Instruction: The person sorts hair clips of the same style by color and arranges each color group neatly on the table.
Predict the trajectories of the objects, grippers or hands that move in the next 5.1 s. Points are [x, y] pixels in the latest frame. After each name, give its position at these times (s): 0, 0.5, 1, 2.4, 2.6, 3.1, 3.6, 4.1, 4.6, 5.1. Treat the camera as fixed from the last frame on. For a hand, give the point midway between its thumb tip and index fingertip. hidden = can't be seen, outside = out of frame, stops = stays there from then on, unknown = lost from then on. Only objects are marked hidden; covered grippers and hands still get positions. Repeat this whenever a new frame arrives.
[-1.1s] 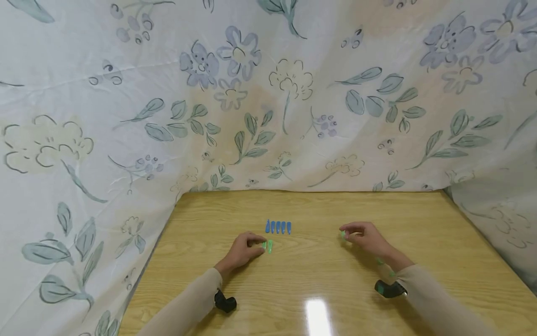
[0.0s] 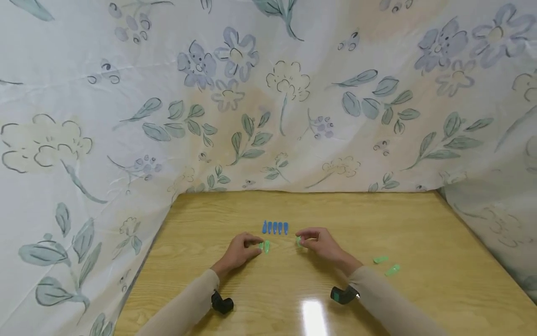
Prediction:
green hair clip: [299, 242] [283, 245] [273, 247] stops
right hand: [301, 240] [284, 243] [274, 247] [273, 250] [275, 248] [285, 245] [302, 239] [321, 236] [346, 232] [373, 238]

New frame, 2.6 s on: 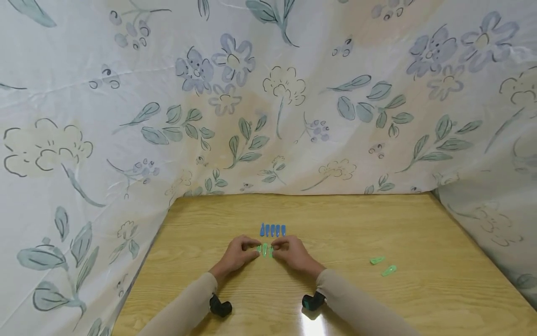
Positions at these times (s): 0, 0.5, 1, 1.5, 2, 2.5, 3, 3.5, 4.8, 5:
green hair clip: [378, 260] [378, 260] [378, 260] [378, 260] [378, 260] [378, 260] [378, 260] [376, 261] [362, 236] [355, 232]
right hand: [273, 250] [283, 247] [299, 240] [318, 237] [343, 233] [369, 238] [380, 255] [377, 261] [363, 234] [355, 230]

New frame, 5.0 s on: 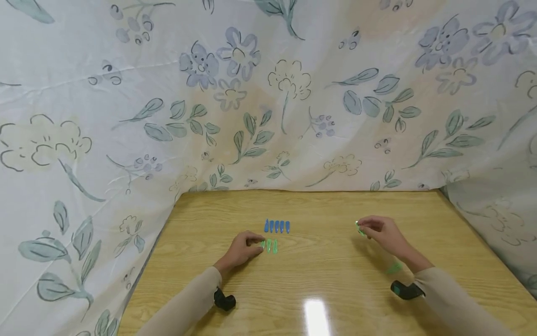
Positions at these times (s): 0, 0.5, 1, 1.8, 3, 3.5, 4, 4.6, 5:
green hair clip: [361, 229] [337, 229] [319, 227] [289, 239] [279, 242] stops
right hand: [360, 227] [339, 228] [321, 228] [290, 240] [278, 243] [281, 240] [288, 238] [311, 238] [330, 243]

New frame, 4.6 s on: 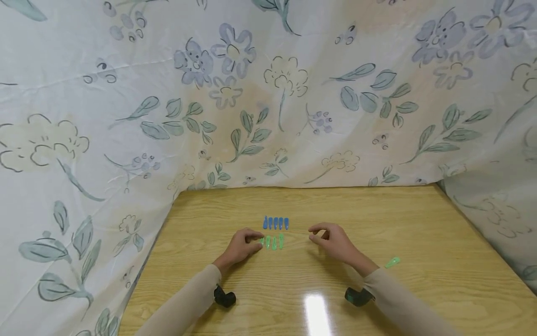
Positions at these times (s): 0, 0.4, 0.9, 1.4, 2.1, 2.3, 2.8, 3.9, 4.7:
green hair clip: [392, 262] [392, 262] [392, 262] [392, 262] [392, 262] [392, 262] [391, 263] [384, 257] [347, 244]
right hand: [311, 236] [331, 240] [357, 243] [382, 250] [397, 263] [391, 264] [388, 264] [379, 260] [347, 244]

